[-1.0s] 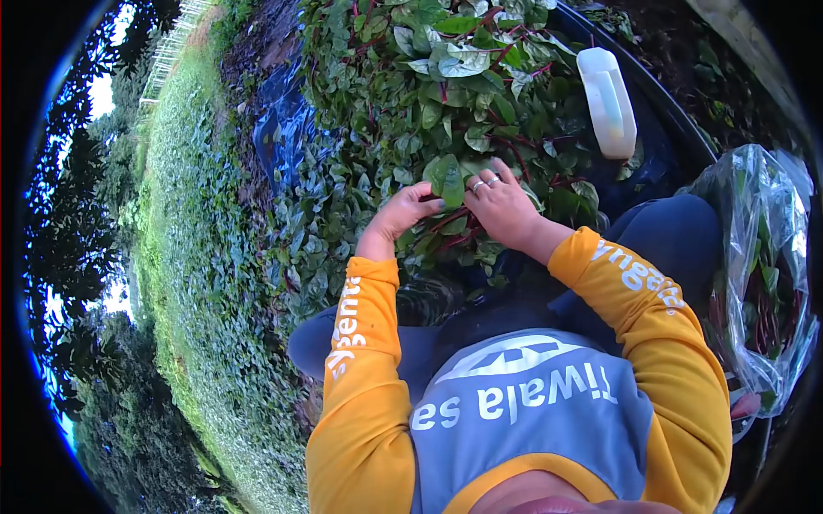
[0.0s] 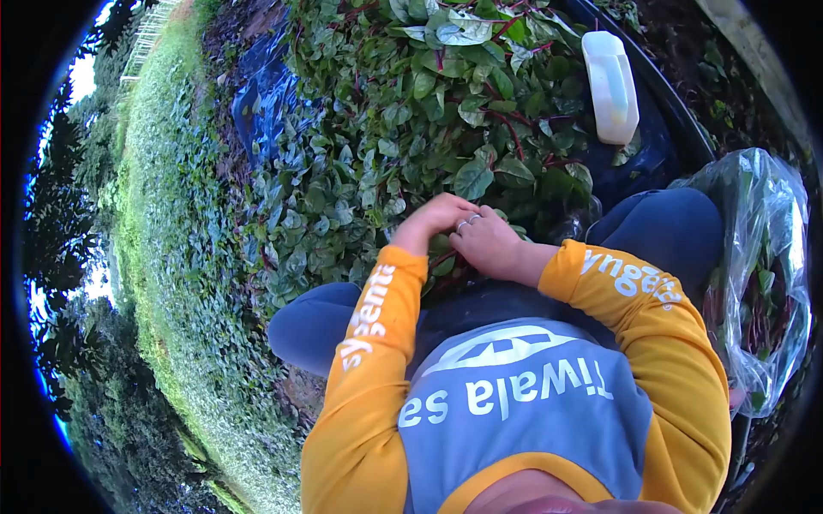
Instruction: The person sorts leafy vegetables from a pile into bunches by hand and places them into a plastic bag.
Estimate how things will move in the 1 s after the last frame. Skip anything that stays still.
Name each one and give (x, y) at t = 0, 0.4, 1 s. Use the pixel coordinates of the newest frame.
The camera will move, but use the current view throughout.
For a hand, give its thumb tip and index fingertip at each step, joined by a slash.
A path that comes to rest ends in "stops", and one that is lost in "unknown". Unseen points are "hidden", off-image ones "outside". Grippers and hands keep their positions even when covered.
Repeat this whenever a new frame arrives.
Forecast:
bunch of red-stemmed leafy greens: (453, 254) (478, 248) (459, 221)
left hand: (473, 212)/(472, 206) (479, 186)/(463, 163) (457, 209)/(449, 183)
right hand: (466, 251)/(465, 244) (479, 250)/(472, 236) (479, 200)/(458, 179)

